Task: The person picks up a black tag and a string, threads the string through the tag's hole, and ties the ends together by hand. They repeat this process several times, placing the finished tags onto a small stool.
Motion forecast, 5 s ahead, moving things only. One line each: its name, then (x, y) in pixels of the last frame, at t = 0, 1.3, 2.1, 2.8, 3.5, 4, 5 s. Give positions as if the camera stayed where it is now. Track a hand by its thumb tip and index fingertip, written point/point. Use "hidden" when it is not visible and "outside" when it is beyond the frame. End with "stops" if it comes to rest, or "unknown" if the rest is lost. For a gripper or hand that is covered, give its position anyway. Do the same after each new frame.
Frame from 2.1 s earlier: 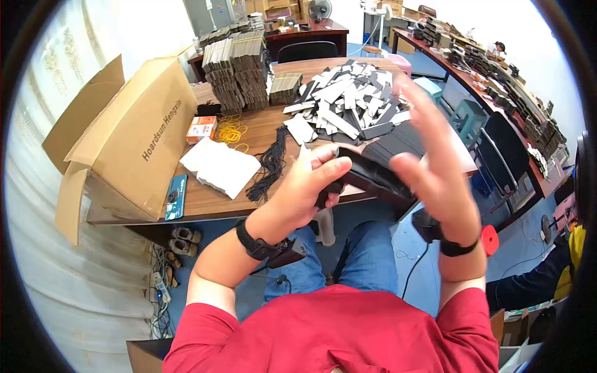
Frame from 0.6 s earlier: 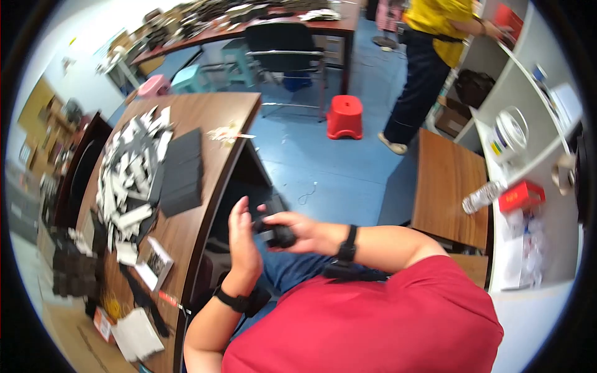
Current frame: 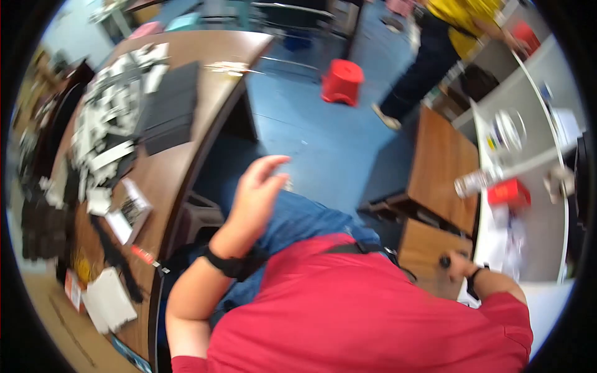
black pouch-like case: (448, 261) (424, 280) hidden hidden hidden hidden hidden
left hand: (286, 180)/(290, 163) (288, 179)/(294, 169) (145, 342)/(126, 349) (117, 336)/(113, 347) (118, 335)/(113, 344) (120, 332)/(113, 338) (127, 312)/(117, 318)
right hand: (447, 272)/(445, 257) (427, 275)/(444, 263) (134, 190)/(113, 180) (144, 176)/(127, 158) (141, 172)/(128, 156) (139, 191)/(121, 176) (138, 194)/(124, 185)

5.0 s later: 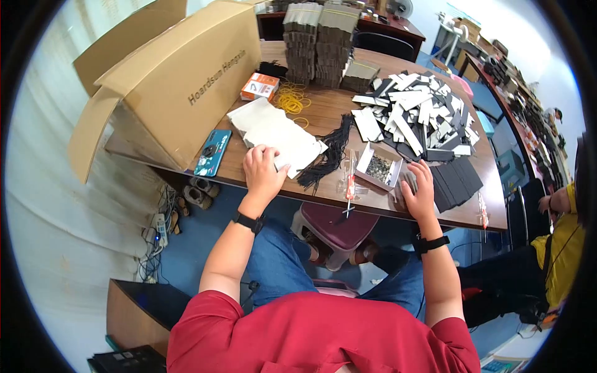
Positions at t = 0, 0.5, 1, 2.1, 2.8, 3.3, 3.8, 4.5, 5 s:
single black string: hidden hidden hidden hidden hidden hidden hidden (358, 214) (357, 237)
left hand: (285, 166)/(277, 154) (300, 174)/(292, 165) (282, 158)/(281, 150) (339, 223)/(336, 217) (327, 211)/(325, 209) (306, 194)/(317, 179) (312, 199)/(321, 186) (354, 223)/(358, 210) (356, 238)/(355, 239)
right hand: (407, 183)/(411, 167) (412, 182)/(415, 173) (415, 180)/(418, 172) (345, 227)/(347, 228) (338, 198)/(339, 194) (318, 202)/(320, 199) (328, 197)/(332, 196) (383, 246)/(384, 244) (391, 194)/(392, 195)

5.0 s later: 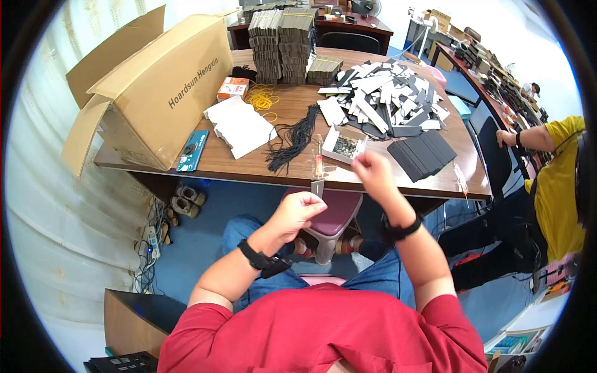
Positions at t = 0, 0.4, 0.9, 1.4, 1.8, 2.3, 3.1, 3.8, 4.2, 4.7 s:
single black string: (326, 205) (324, 188) (321, 165) (315, 152) (326, 150) (325, 157) (323, 168) hidden hidden (323, 169)
left hand: (325, 206)/(324, 207) (295, 173)/(291, 171) (317, 163)/(319, 167) (316, 156)/(315, 157) (321, 148)/(323, 151) (337, 181)/(336, 180) (317, 174)/(317, 174) (325, 186)/(325, 184) (363, 230)/(361, 221) (309, 165)/(314, 168)
right hand: (354, 163)/(356, 164) (347, 144)/(349, 144) (352, 144)/(353, 146) (310, 199)/(306, 198) (295, 227)/(287, 222) (383, 153)/(375, 158) (349, 157)/(348, 151) (353, 149)/(346, 147) (358, 149)/(354, 147) (343, 160)/(338, 160)

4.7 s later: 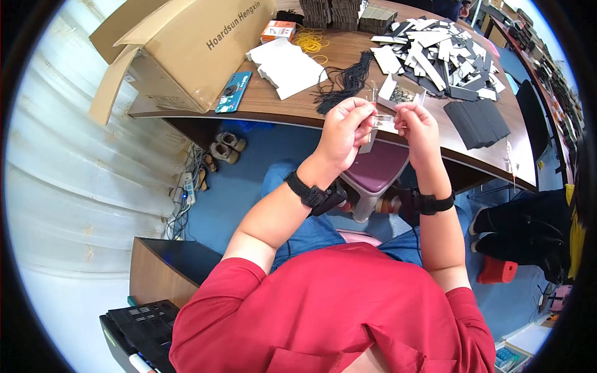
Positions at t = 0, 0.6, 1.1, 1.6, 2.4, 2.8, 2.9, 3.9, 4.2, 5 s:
single black string: (381, 115) hidden hidden (376, 121) (377, 106) (381, 116) (377, 117) hidden hidden (376, 134)
left hand: (366, 106)/(371, 111) (398, 137)/(394, 137) (408, 200)/(412, 192) (355, 119)/(362, 124) (371, 107)/(373, 110) (376, 115)/(382, 117) (372, 118)/(378, 121) (377, 155)/(382, 151) (371, 150)/(380, 152) (355, 127)/(370, 134)
right hand: (402, 109)/(396, 108) (400, 113)/(392, 112) (402, 95)/(397, 95) (390, 114)/(383, 115) (335, 199)/(328, 183) (358, 186)/(354, 166) (380, 152)/(381, 145) (416, 97)/(417, 99) (415, 93)/(416, 95) (387, 160)/(379, 142)

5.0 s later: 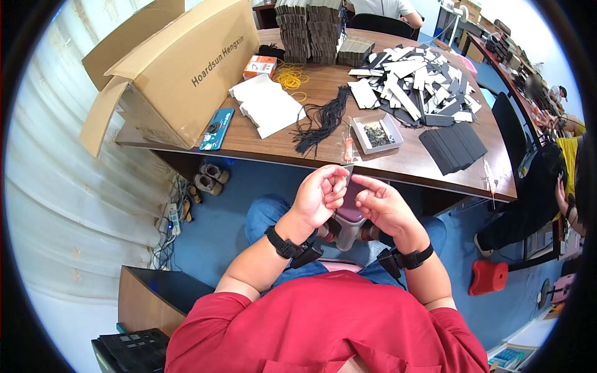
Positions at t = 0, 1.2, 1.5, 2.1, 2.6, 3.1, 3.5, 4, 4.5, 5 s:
single black string: (350, 173) (359, 195) (360, 194) (357, 193) (334, 191) (317, 206) (318, 208) (322, 213) (333, 212) (349, 215)
left hand: (330, 167)/(344, 173) (354, 196)/(354, 193) (354, 196)/(355, 194) (352, 197)/(354, 195) (331, 192)/(331, 189) (311, 211)/(312, 208) (313, 213)/(312, 210) (316, 217)/(315, 216) (328, 215)/(325, 215) (346, 213)/(345, 213)
right hand: (361, 196)/(354, 179) (376, 187)/(377, 183) (372, 189)/(374, 185) (357, 200)/(357, 190) (352, 234)/(348, 234) (384, 315)/(359, 315) (369, 284)/(359, 278) (370, 293)/(366, 286) (345, 296)/(344, 293) (357, 275)/(368, 270)

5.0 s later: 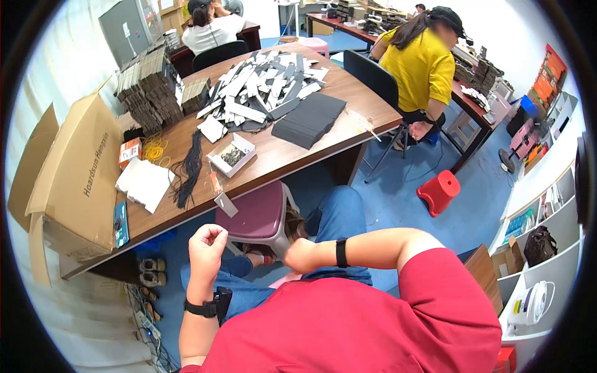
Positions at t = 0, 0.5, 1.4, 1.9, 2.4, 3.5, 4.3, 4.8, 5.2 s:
single black string: (229, 233) (239, 238) (236, 233) (244, 256) (257, 252) (232, 230) (236, 231) (235, 230) (231, 231)
left hand: (226, 233)/(225, 233) (240, 238)/(240, 240) (233, 234)/(236, 235) (178, 229)/(181, 228) (167, 234)/(169, 232) (230, 231)/(234, 232) (232, 233)/(234, 232) (230, 233)/(233, 232) (226, 229)/(232, 228)
right hand: (291, 275)/(299, 265) (243, 244)/(238, 237) (238, 229)/(230, 235) (249, 257)/(248, 260) (265, 247)/(262, 249) (236, 230)/(236, 227) (243, 227)/(230, 216) (240, 230)/(239, 227) (235, 234)/(234, 230)

